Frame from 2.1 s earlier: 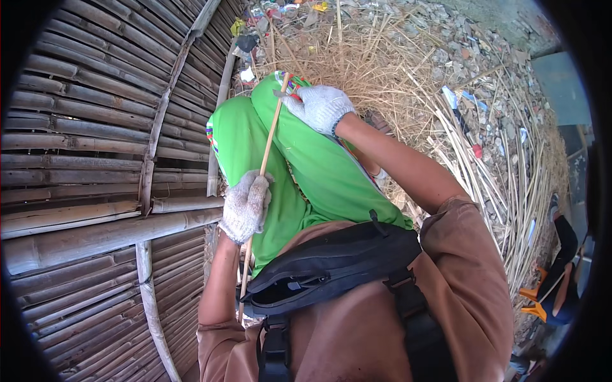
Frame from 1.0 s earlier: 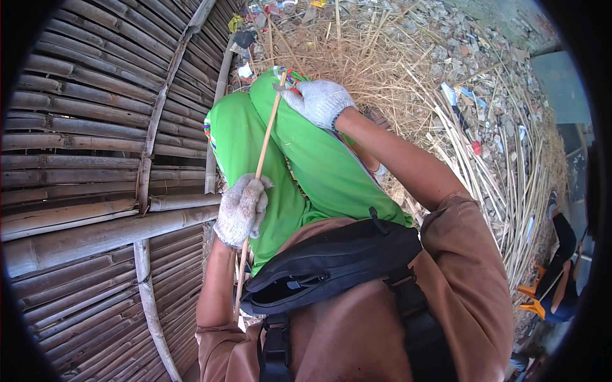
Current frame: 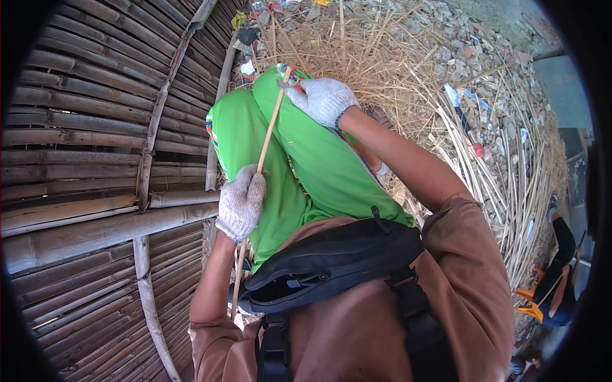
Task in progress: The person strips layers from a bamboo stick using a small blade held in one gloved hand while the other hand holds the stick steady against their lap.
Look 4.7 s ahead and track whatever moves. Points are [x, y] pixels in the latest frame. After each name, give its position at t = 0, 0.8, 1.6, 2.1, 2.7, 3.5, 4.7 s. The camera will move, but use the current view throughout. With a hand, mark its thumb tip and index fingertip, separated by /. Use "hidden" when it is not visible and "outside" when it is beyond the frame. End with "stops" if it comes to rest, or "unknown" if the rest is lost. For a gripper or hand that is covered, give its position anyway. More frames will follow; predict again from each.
long thin bamboo stick: [261, 166] [262, 162] [242, 196] [257, 165] [253, 195] [258, 167] [251, 182]
left hand: [259, 177]/[261, 173] [258, 172]/[262, 173] [243, 216]/[246, 213] [254, 179]/[261, 183] [247, 222]/[251, 223] [254, 183]/[263, 185] [246, 205]/[255, 206]

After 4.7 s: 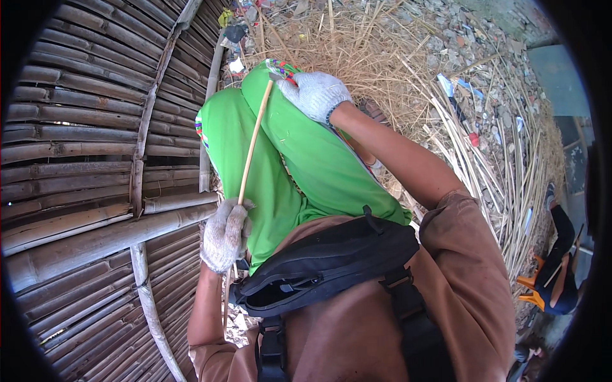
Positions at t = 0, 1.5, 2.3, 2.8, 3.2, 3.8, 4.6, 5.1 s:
long thin bamboo stick: [244, 183] [244, 161] [250, 165] [235, 176] [241, 166] [263, 140] [212, 3] outside
red utility knife: [288, 80] [284, 84] [285, 86] [302, 56] [287, 33] [325, 16] [401, 54] [380, 66]
left hand: [240, 207]/[249, 208] [240, 178]/[239, 172] [243, 179]/[255, 184] [226, 205]/[242, 208] [229, 205]/[246, 210] [248, 191]/[262, 196] [173, 59]/[159, 53] outside
right hand: [280, 84]/[299, 91] [276, 91]/[298, 97] [274, 88]/[299, 99] [285, 52]/[297, 65] [258, 43]/[254, 57] [296, 15]/[303, 28] [415, 24]/[407, 25] [365, 61]/[365, 74]

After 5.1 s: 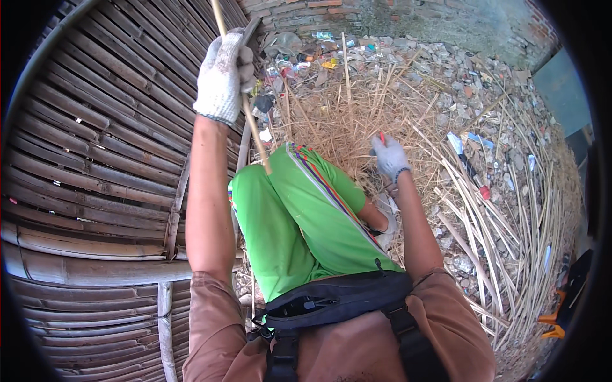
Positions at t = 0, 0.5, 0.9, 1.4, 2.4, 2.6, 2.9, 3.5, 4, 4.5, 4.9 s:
long thin bamboo stick: [234, 72] [258, 119] [265, 139] [284, 193] [285, 217] [279, 220] [283, 209] [282, 206] [274, 229] [267, 262] [272, 218]
red utility knife: [382, 139] [413, 96] [394, 85] [349, 105] [309, 150] [322, 135] [305, 164] [301, 165] stops
left hand: [237, 43]/[247, 42] [252, 129]/[268, 123] [260, 155]/[271, 148] [280, 214]/[286, 209] [280, 235]/[289, 238] [275, 244]/[286, 247] [282, 214]/[292, 214] [286, 195]/[293, 202] [274, 236]/[282, 244] [256, 298]/[267, 303] [272, 222]/[281, 230]
right hand: [368, 137]/[370, 148] [402, 79]/[397, 84] [382, 65]/[388, 83] [337, 108]/[349, 105] [301, 160]/[318, 159] [308, 139]/[320, 142] [299, 171]/[314, 171] [296, 172]/[314, 172] [295, 172]/[314, 172] stops

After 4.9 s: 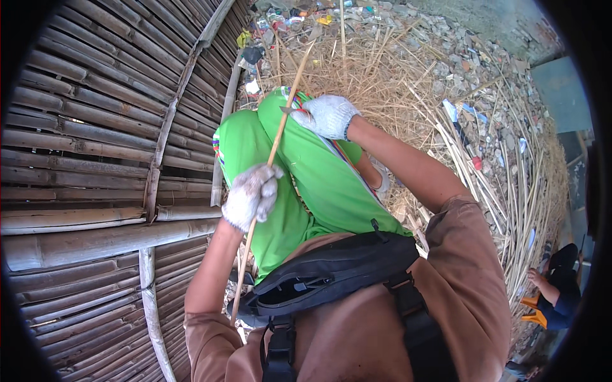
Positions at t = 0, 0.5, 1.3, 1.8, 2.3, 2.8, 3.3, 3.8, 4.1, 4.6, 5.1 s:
long thin bamboo stick: [270, 164] [269, 171] [254, 220] [273, 154] [261, 191] [265, 182] [263, 161] [256, 214] [265, 149] [259, 157] [258, 223]
left hand: [269, 169]/[279, 178] [267, 175]/[278, 184] [244, 264]/[255, 268] [280, 141]/[285, 151] [253, 215]/[262, 224] [262, 199]/[265, 205] [266, 162]/[270, 173] [248, 245]/[254, 247] [268, 151]/[262, 155] [265, 165]/[259, 163] [250, 258]/[254, 248]

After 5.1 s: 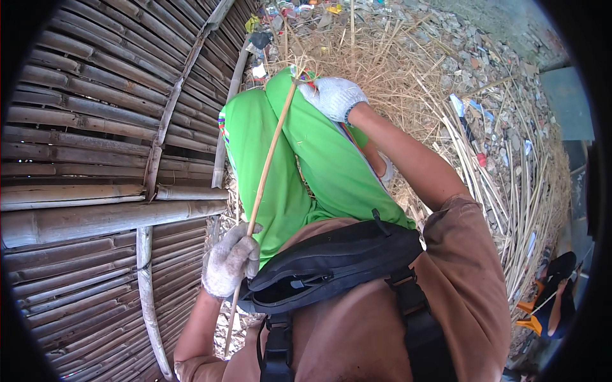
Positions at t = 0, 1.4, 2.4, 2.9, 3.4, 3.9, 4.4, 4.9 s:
long thin bamboo stick: [257, 202] [262, 158] [273, 131] [255, 205] [274, 137] [269, 162] [263, 189] [270, 130]
left hand: [248, 238]/[252, 228] [260, 166]/[267, 174] [279, 127]/[286, 137] [249, 236]/[256, 238] [280, 124]/[288, 132] [269, 166]/[278, 175] [262, 206]/[266, 208] [280, 125]/[274, 127]

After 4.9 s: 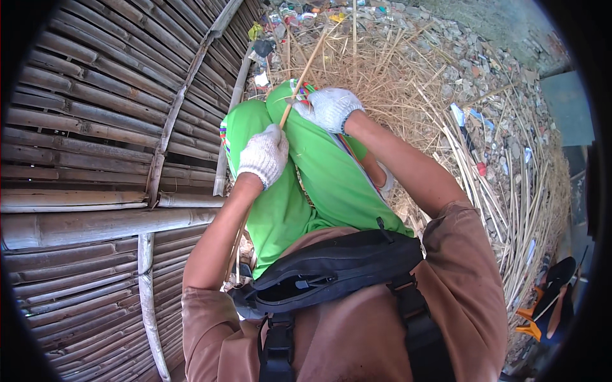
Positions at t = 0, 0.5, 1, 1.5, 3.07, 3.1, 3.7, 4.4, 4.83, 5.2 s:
long thin bamboo stick: [273, 141] [269, 161] [260, 197] [274, 163] [306, 123] [308, 122] [286, 89] [283, 83] [281, 95] [319, 104]
red utility knife: [305, 102] [303, 103] [306, 93] [336, 61] [379, 17] [380, 14] [347, 10] [355, 15] [363, 32] [374, 19]
left hand: [282, 136]/[277, 138] [268, 176]/[262, 175] [251, 239]/[250, 236] [265, 221]/[266, 213] [276, 173]/[291, 184] [282, 171]/[296, 182] [262, 143]/[257, 129] [248, 144]/[243, 129] [253, 133]/[253, 121] [307, 133]/[315, 137]
right hand: [293, 104]/[316, 112] [291, 105]/[313, 112] [293, 96]/[315, 101] [315, 36]/[320, 63] [364, 11]/[369, 24] [367, 8]/[366, 21] [325, 6]/[337, 24] [330, 14]/[339, 29] [345, 36]/[357, 39] [365, 18]/[371, 26]

